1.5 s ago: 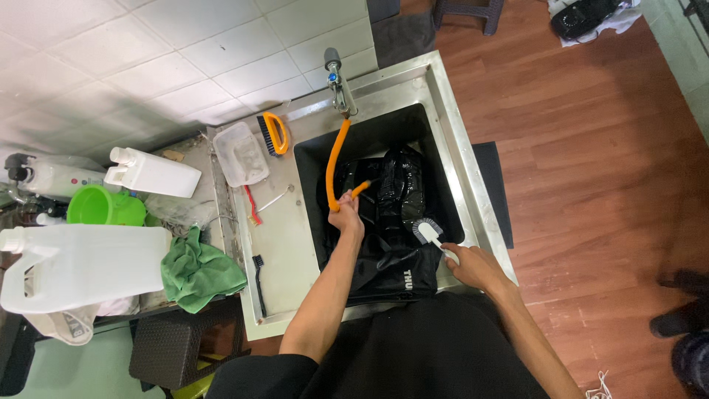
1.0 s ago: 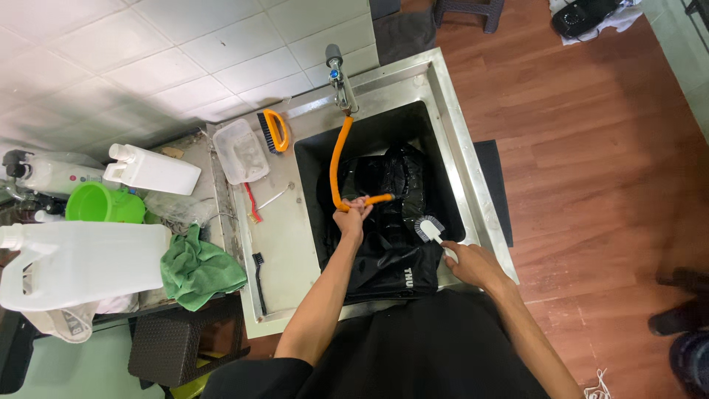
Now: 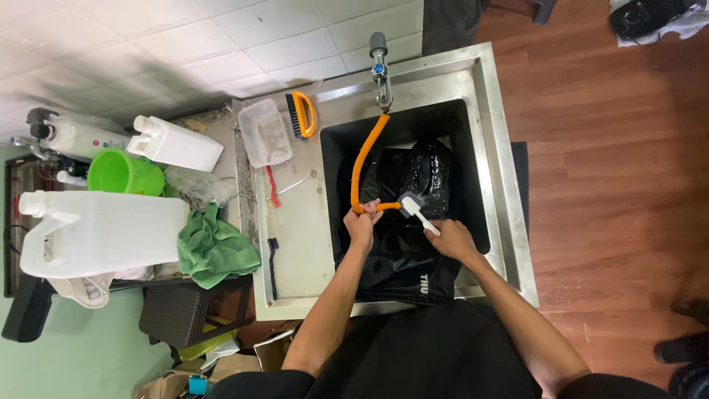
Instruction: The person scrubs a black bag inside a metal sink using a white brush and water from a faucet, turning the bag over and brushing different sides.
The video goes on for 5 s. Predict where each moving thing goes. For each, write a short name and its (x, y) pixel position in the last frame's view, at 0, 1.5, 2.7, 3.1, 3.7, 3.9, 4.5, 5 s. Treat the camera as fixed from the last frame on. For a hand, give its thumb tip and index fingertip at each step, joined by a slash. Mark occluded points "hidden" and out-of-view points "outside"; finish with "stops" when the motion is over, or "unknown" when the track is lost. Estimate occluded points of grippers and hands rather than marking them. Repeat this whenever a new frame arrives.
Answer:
white scrub brush: (418, 213) (415, 196) (441, 254) (440, 253) (440, 253) (440, 252) (442, 253) (443, 243)
orange hose: (357, 173) (361, 170) (368, 166) (364, 166) (358, 168) (356, 168) (359, 163) (388, 129)
left hand: (373, 205)/(370, 212) (382, 202)/(379, 209) (394, 201)/(383, 209) (390, 197)/(380, 208) (377, 195)/(369, 207) (377, 195)/(366, 206) (369, 200)/(371, 203) (361, 197)/(357, 182)
right hand: (426, 233)/(427, 224) (417, 210)/(421, 206) (461, 276)/(459, 261) (458, 275)/(455, 261) (459, 272)/(457, 260) (460, 273)/(458, 261) (462, 272)/(461, 262) (458, 262)/(459, 253)

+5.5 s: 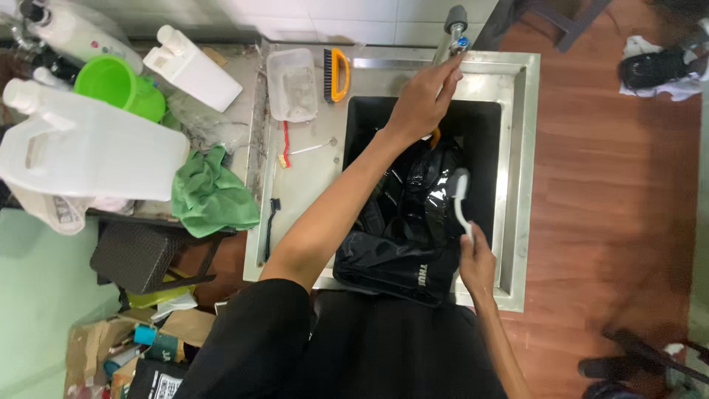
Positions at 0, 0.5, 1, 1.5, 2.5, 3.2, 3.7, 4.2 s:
black bag: (404, 225) (404, 225) (400, 227) (396, 215) (409, 195) (408, 173) (383, 184) (423, 184)
white scrub brush: (460, 204) (448, 201) (310, 105) (298, 97) (466, 220) (526, 210) (488, 211) (444, 205)
metal faucet lever: (458, 52) (442, 50) stops
left hand: (458, 77)/(465, 54) (425, 102)/(420, 90) (348, 282)/(364, 275) (355, 259)/(364, 254) (375, 244)/(384, 188) (387, 160)/(363, 157) (331, 206)/(340, 222) (453, 187)/(422, 156)
right hand: (467, 236)/(471, 222) (451, 238)/(458, 222) (334, 133)/(330, 116) (312, 114)/(313, 105) (475, 259)/(477, 246) (541, 251)/(536, 234) (507, 244)/(502, 230) (451, 226)/(447, 220)

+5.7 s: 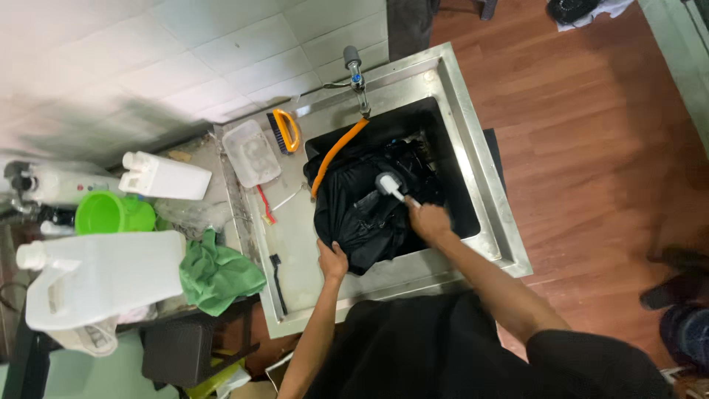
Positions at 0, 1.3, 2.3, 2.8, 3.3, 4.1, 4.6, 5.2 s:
white scrub brush: (394, 190) (400, 177) (394, 177) (393, 173) (378, 158) (379, 153) (373, 212) (378, 204)
left hand: (334, 241)/(328, 236) (334, 236)/(335, 237) (329, 232)/(321, 226) (334, 235)/(321, 233) (335, 232)/(327, 234) (334, 230)/(326, 230) (325, 226)/(326, 238) (327, 223)/(329, 239)
right hand: (413, 211)/(405, 200) (403, 186)/(406, 189) (393, 196)/(389, 195) (395, 186)/(391, 187) (385, 171)/(379, 176) (384, 167)/(376, 169) (384, 223)/(386, 232) (385, 216)/(388, 216)

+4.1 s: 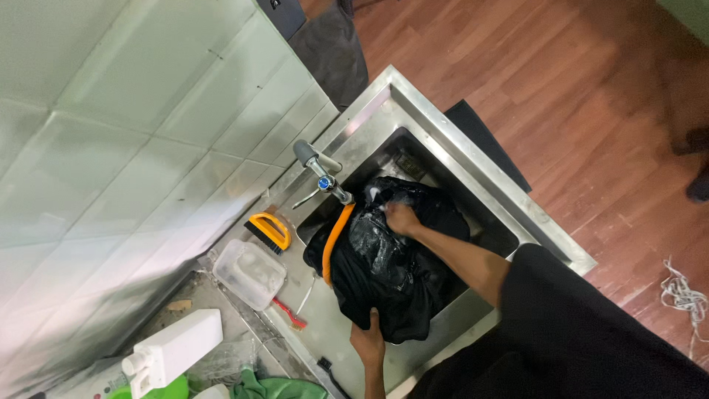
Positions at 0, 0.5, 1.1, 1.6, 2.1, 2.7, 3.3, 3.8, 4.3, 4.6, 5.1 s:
black bag: (385, 257) (389, 260) (391, 265) (391, 278) (394, 272) (390, 264) (389, 269) (386, 263) (390, 273) stops
white scrub brush: (378, 201) (405, 273) (405, 263) (360, 279) (364, 306) (365, 338) (360, 273) (365, 295) (350, 275) (356, 304) (334, 317)
left hand: (373, 309)/(364, 308) (363, 311)/(369, 319) (363, 304)/(372, 317) (352, 321)/(367, 328) (359, 319)/(368, 308) (358, 323)/(359, 310) (359, 322)/(369, 312) (350, 320)/(352, 308) (353, 329)/(354, 319) (356, 336)/(356, 325) (343, 326)/(342, 316)
right hand: (390, 213)/(383, 218) (422, 282)/(426, 287) (419, 274)/(421, 268) (382, 294)/(376, 279) (392, 322)/(382, 310) (404, 353)/(397, 340) (381, 286)/(382, 274) (382, 301)/(401, 310) (374, 289)/(367, 276) (384, 322)/(388, 313) (364, 332)/(357, 315)

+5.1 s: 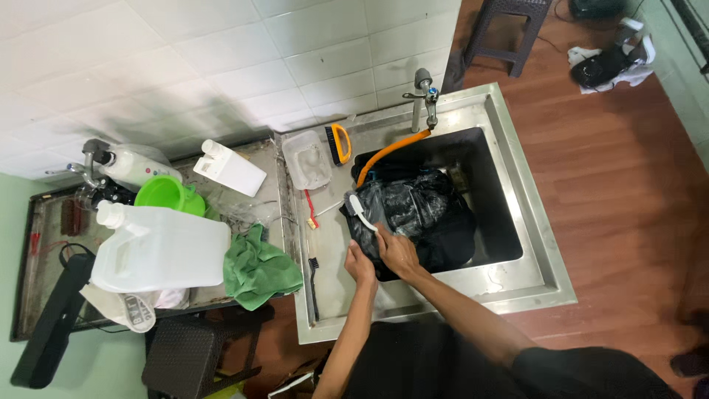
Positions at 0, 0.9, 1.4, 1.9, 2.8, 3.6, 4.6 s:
white scrub brush: (360, 213) (389, 265) (425, 241) (414, 240) (428, 265) (416, 262) (403, 246)
left hand: (351, 239)/(351, 238) (367, 249)/(360, 247) (379, 258)/(378, 257) (389, 256)/(376, 265) (402, 254)/(413, 239) (381, 188)/(380, 184) (389, 232)/(396, 205)
right hand: (377, 233)/(375, 225) (407, 291)/(402, 285) (434, 260)/(433, 256) (422, 248)/(424, 257) (449, 282)/(444, 274) (433, 279)/(429, 273) (420, 259)/(415, 259)

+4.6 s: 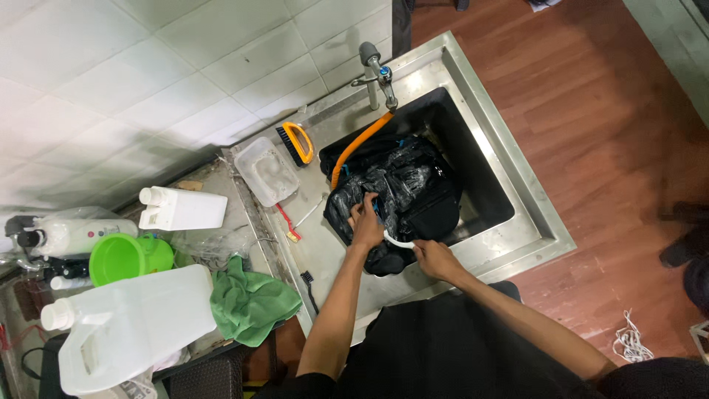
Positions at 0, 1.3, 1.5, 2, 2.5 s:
white scrub brush: (393, 238) (392, 211) (393, 220) (397, 225) (399, 226)
left hand: (375, 225)/(376, 196) (367, 219)/(369, 205) (352, 203)/(360, 198) (369, 198)/(370, 205) (358, 220)/(357, 224)
right hand: (414, 248)/(409, 247) (406, 220)/(405, 218) (407, 226)/(411, 229) (412, 232)/(413, 233) (412, 230)/(415, 230)

